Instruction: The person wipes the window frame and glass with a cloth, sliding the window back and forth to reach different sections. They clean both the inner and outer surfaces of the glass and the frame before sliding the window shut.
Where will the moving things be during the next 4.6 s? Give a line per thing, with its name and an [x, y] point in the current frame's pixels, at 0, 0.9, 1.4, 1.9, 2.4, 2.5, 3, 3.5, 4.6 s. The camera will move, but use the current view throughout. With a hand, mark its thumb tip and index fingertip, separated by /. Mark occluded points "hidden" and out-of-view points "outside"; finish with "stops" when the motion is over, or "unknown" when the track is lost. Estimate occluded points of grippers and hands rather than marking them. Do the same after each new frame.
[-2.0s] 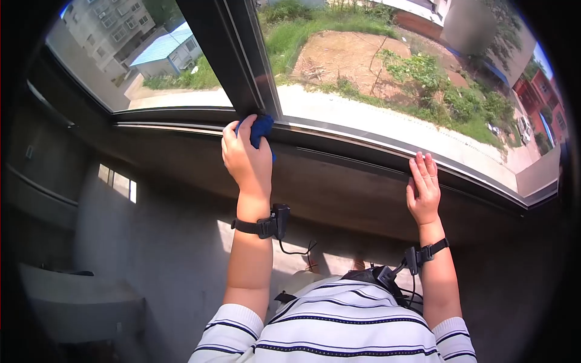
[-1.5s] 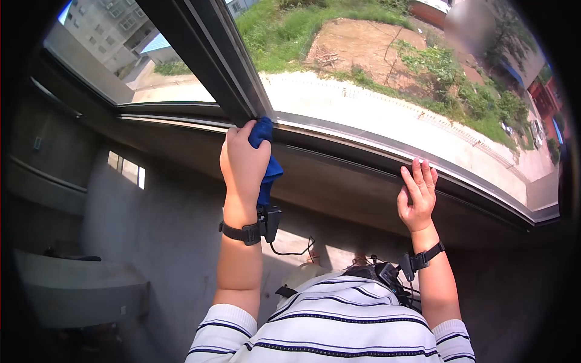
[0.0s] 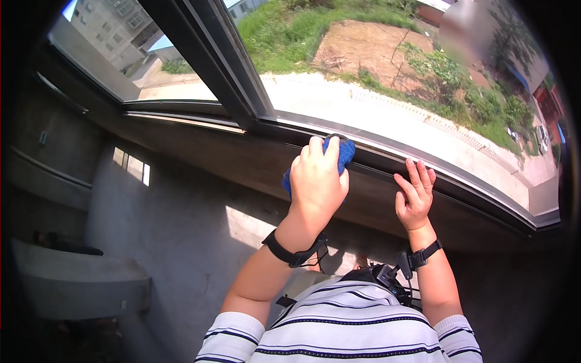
blue cleaning cloth: [334, 157] [354, 160] [368, 168] [295, 160] [397, 175] [416, 181] [446, 193] [382, 178] [374, 177]
dark-framed sliding glass window sash: [409, 64] [409, 64] [409, 64] [409, 64] [409, 64] [409, 64] [409, 64] [409, 64] [411, 50]
left hand: [339, 169]/[336, 140] [349, 165]/[348, 141] [364, 176]/[372, 151] [292, 148]/[285, 128] [392, 183]/[394, 156] [413, 191]/[417, 164] [440, 207]/[453, 180] [376, 184]/[384, 155] [370, 180]/[374, 153]
right hand: [406, 188]/[397, 176] [406, 189]/[399, 177] [407, 190]/[402, 181] [433, 205]/[427, 187] [479, 213]/[480, 197] [479, 212]/[478, 196] [477, 213]/[476, 199] [475, 212]/[472, 199] [549, 222]/[544, 212]

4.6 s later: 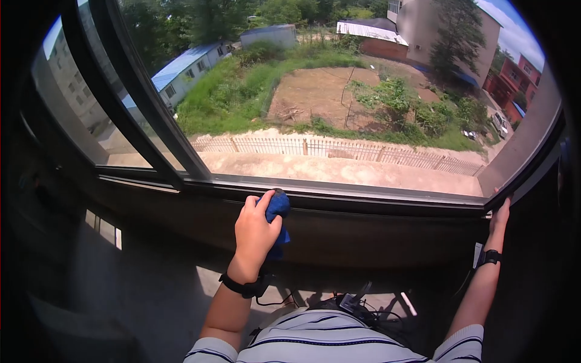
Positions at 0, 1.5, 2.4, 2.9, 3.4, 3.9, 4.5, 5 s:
blue cleaning cloth: [277, 212] [252, 212] [389, 212] [261, 161] [410, 203] [388, 203] [317, 207] [382, 216]
dark-framed sliding glass window sash: [327, 91] [321, 107] [322, 112] [333, 112] [345, 118] [346, 112] [340, 115] [344, 121]
left hand: [275, 216]/[273, 193] [247, 207]/[242, 188] [397, 222]/[404, 208] [262, 156]/[245, 149] [430, 211]/[444, 201] [398, 214]/[418, 206] [315, 212]/[325, 196] [408, 212]/[412, 202]
right hand: [510, 192]/[501, 187] [485, 196]/[485, 191] [483, 196]/[484, 191] [481, 197]/[485, 192] [478, 199]/[479, 192] [476, 195]/[476, 188] [465, 195]/[466, 187] [462, 196]/[463, 188]

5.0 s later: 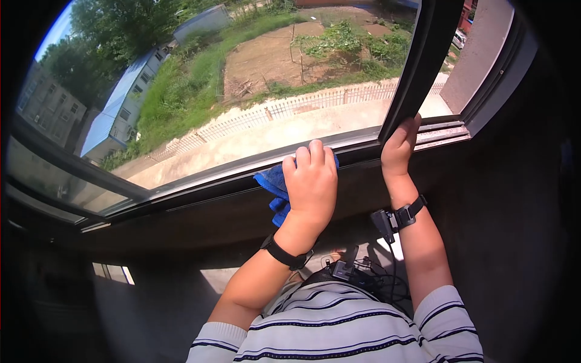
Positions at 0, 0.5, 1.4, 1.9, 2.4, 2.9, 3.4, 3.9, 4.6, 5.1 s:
blue cleaning cloth: [283, 181] [316, 166] [189, 203] [321, 178] [350, 228] [464, 53] [373, 162] [449, 192] [433, 208] [419, 210]
dark-framed sliding glass window sash: [222, 86] [206, 84] [198, 90] [184, 96] [190, 86] [200, 100] [212, 87] [216, 93] [133, 121] [179, 114]
left hand: [323, 165]/[324, 150] [340, 171]/[354, 150] [189, 205]/[180, 192] [325, 187]/[331, 160] [358, 227]/[359, 181] unknown
right hand: [406, 119]/[406, 108] [404, 117]/[403, 107] [388, 124]/[387, 111] [381, 121]/[380, 111] [341, 253]/[359, 174] unknown

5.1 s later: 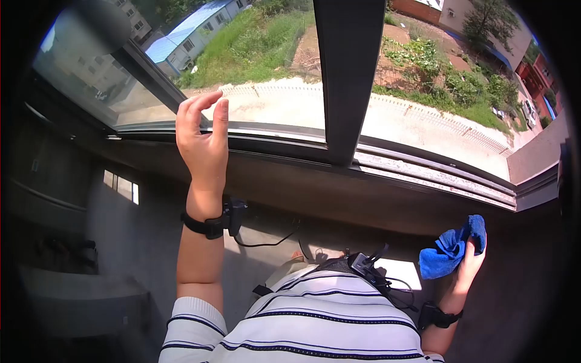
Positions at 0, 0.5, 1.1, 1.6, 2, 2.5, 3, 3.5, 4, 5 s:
blue cleaning cloth: [451, 249] [444, 237] [420, 161] [259, 86] [227, 120] [324, 127] [343, 86] [239, 117] [258, 100] [353, 118]
left hand: [226, 103]/[218, 96] [281, 152]/[277, 141] [253, 150]/[237, 136] [241, 137]/[210, 128] [242, 137]/[210, 128] [243, 137]/[212, 127] [243, 135]/[212, 126] [244, 136]/[212, 127] [249, 137]/[218, 127] [281, 145]/[245, 131]
right hand: [469, 237]/[476, 224] [464, 223]/[468, 206] [430, 119]/[433, 105] [254, 82]/[235, 78] [236, 126]/[220, 122] [349, 123]/[312, 132] [352, 82]/[324, 77] [254, 118]/[230, 114] [248, 96]/[239, 91] [358, 116]/[346, 118]

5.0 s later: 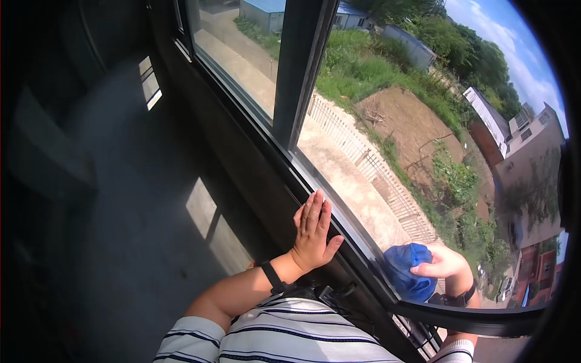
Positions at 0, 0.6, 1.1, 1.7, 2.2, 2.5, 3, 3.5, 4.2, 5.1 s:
blue cleaning cloth: [409, 270] [392, 258] [374, 217] [406, 232] [479, 246] [430, 257] [400, 272] [403, 287] [462, 288] hidden
left hand: [342, 237]/[325, 200] [344, 256]/[343, 227] [346, 257]/[339, 226] [345, 255]/[339, 225] [344, 255]/[340, 227] [343, 253]/[339, 227] [343, 254]/[339, 226] [344, 254]/[338, 226] [340, 251]/[339, 224] [336, 251]/[345, 228]
right hand: [413, 272]/[405, 264] [395, 265]/[380, 246] [383, 225]/[365, 207] [417, 246]/[401, 230] [468, 260]/[461, 230] [436, 274]/[427, 252] [404, 285]/[393, 274] [405, 297]/[399, 291] [465, 296]/[463, 280] unknown

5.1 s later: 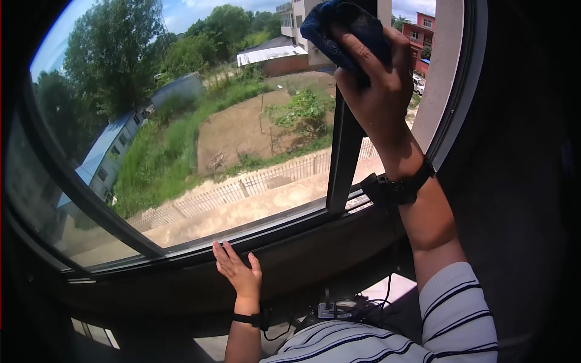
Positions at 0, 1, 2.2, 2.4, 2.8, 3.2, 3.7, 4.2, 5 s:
blue cleaning cloth: [345, 34] [358, 279] [150, 322] [87, 299] [78, 275] [79, 275] [22, 183] [20, 183] [98, 243]
dark-framed sliding glass window sash: [177, 136] [177, 136] [177, 136] [177, 136] [177, 136] [97, 159] [143, 142] [170, 135] [168, 129]
left hand: [248, 255]/[223, 242] [356, 290]/[352, 276] [135, 321]/[132, 309] [76, 294]/[74, 286] [65, 267]/[68, 262] [68, 269]/[66, 265] [38, 169]/[20, 162] unknown
right hand: [348, 63]/[341, 32] [369, 264]/[355, 252] [251, 276]/[232, 258] [234, 252]/[219, 234] [251, 247]/[234, 231] [256, 249]/[242, 231] unknown

